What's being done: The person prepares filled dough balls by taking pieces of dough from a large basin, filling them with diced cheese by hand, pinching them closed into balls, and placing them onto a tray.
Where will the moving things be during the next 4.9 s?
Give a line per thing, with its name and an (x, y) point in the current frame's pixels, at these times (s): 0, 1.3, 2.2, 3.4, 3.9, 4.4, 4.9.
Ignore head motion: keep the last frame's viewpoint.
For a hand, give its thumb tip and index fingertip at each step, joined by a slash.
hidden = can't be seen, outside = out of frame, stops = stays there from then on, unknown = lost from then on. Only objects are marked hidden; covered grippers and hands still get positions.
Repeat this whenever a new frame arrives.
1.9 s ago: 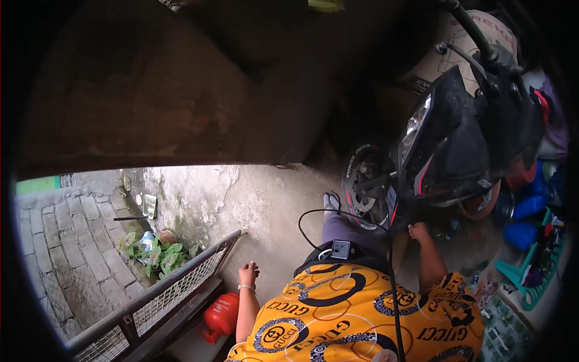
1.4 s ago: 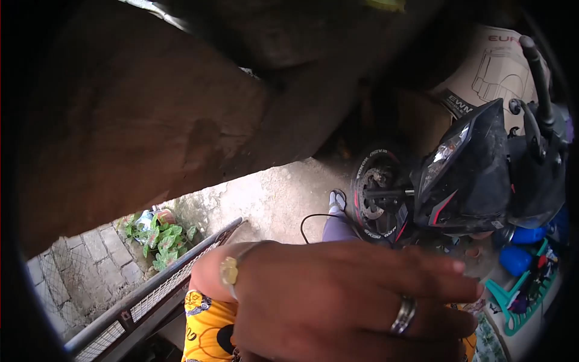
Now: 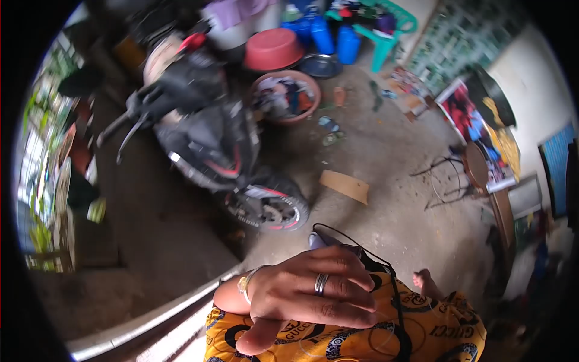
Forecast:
left hand: (229, 347)/(367, 318) (403, 29)/(402, 38) (424, 25)/(423, 27) (408, 9)/(409, 10) (408, 12)/(408, 14) (409, 14)/(408, 13) (412, 16)/(411, 15)
right hand: (412, 273)/(414, 278) (453, 167)/(454, 176) (443, 125)/(443, 128) (432, 80)/(435, 86) (440, 88)/(440, 90) (432, 80)/(434, 83) (432, 80)/(433, 83)

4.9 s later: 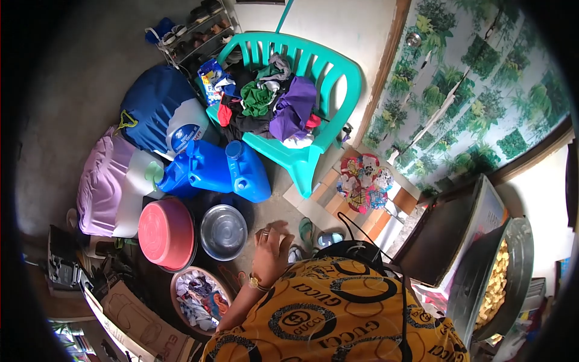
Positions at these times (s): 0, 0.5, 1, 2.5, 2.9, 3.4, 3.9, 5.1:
left hand: (291, 238)/(289, 237) (295, 242)/(294, 244) (291, 247)/(289, 253) (295, 239)/(292, 239) (297, 237)/(295, 242) (304, 236)/(303, 238) (316, 234)/(318, 239) (352, 263)/(351, 264)
right hand: (390, 264)/(390, 269) (394, 268)/(394, 271) (395, 270)/(394, 271) (388, 264)/(386, 263) (388, 264)/(386, 264) (388, 272)/(389, 267) (391, 274)/(392, 269) (395, 291)/(394, 299)

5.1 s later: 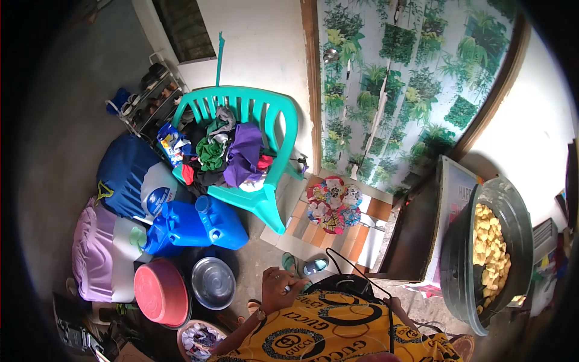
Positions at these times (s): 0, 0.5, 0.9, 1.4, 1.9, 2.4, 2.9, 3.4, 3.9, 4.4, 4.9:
left hand: (298, 279)/(297, 281) (294, 272)/(296, 271) (294, 272)/(293, 272) (284, 268)/(284, 272) (284, 266)/(286, 262) (279, 264)/(277, 268) (293, 264)/(294, 266) (324, 269)/(326, 267) (370, 278)/(372, 276) (342, 348)/(347, 349) outside
right hand: (382, 297)/(385, 304) (374, 316)/(376, 321) (369, 318)/(370, 325) (368, 318)/(370, 325) (368, 316)/(371, 324) (371, 313)/(373, 321) (371, 311)/(374, 319) (379, 310)/(377, 320) (397, 323)/(398, 327) (407, 350)/(407, 354) (501, 326)/(502, 328)

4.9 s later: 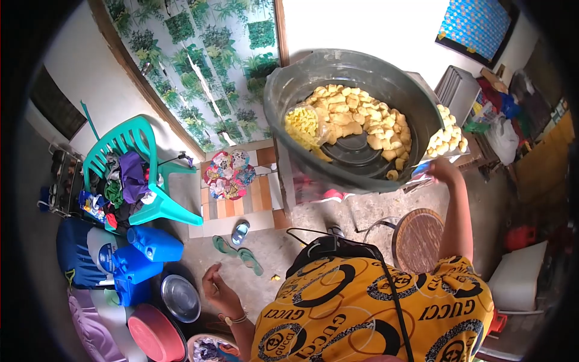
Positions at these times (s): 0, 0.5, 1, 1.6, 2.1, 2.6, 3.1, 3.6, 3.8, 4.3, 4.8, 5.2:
pale yellow dough piece: hidden hidden hidden hidden (375, 108) (397, 127) (395, 133) (402, 142) (400, 145) (403, 150) (394, 159) (396, 163)
left hand: (216, 272)/(220, 270) (363, 161)/(352, 147) (368, 167)/(357, 174) (367, 162)/(358, 175) (375, 143)/(366, 149) (401, 126)/(392, 125) (397, 133)/(393, 132) (402, 142)/(397, 140) (397, 143)/(394, 140) (408, 150)/(400, 145) (393, 160)/(389, 157) (393, 165)/(389, 162)
right hand: (425, 172)/(429, 174) (393, 118)/(392, 104) (398, 132)/(395, 124) (395, 115)/(391, 105) (382, 104)/(374, 102) (400, 131)/(392, 122) (396, 128)/(389, 128) (405, 134)/(395, 138) (407, 140)/(393, 141) (406, 143)/(399, 146) (363, 117)/(358, 116) (322, 125)/(314, 122)

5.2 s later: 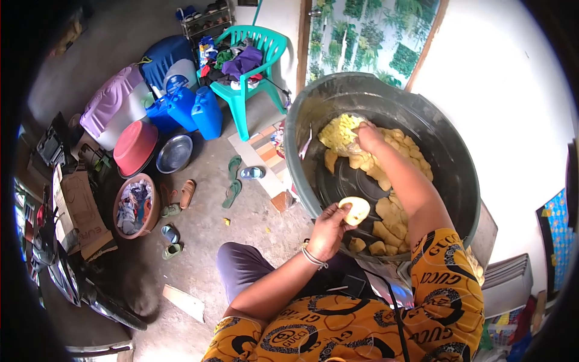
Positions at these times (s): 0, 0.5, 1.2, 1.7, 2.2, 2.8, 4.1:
pale yellow dough piece: (355, 210) (357, 209) (355, 208) (362, 207) (376, 209) (363, 202) (366, 202)
left hand: (348, 205)/(352, 204) (351, 204)/(356, 205) (351, 204)/(355, 204) (363, 208)/(362, 201) (377, 211)/(376, 204) (359, 199)/(358, 195) (373, 208)/(368, 190)
right hand: (356, 139)/(355, 133) (363, 129)/(365, 122) (365, 123)/(364, 121) (379, 202)/(373, 197) (372, 205)/(372, 197) (374, 211)/(372, 201) (373, 201)/(368, 193)

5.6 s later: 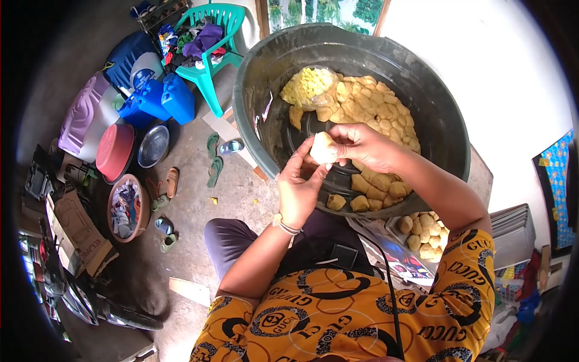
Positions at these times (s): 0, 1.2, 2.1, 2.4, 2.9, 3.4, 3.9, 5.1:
pale yellow dough piece: (323, 148) (485, 205) hidden hidden hidden hidden hidden hidden
pale yellow dough piece: hidden hidden hidden hidden hidden (349, 140) (366, 140) (321, 156)
small dough piece: hidden hidden hidden hidden hidden (328, 146) (331, 172) (311, 195)
left hand: (329, 164)/(312, 138) (354, 187)/(350, 170) (348, 192)/(346, 178) (342, 191)/(340, 181) (329, 178)/(322, 186) (328, 165)/(324, 156) (337, 174)/(332, 166) (321, 160)/(319, 155)
right hand: (331, 144)/(325, 148) (492, 198)/(495, 198) (493, 194)/(495, 195) (405, 114)/(404, 108) (363, 133)/(365, 124) (358, 142)/(350, 140) (378, 136)/(365, 131) (332, 153)/(328, 151)

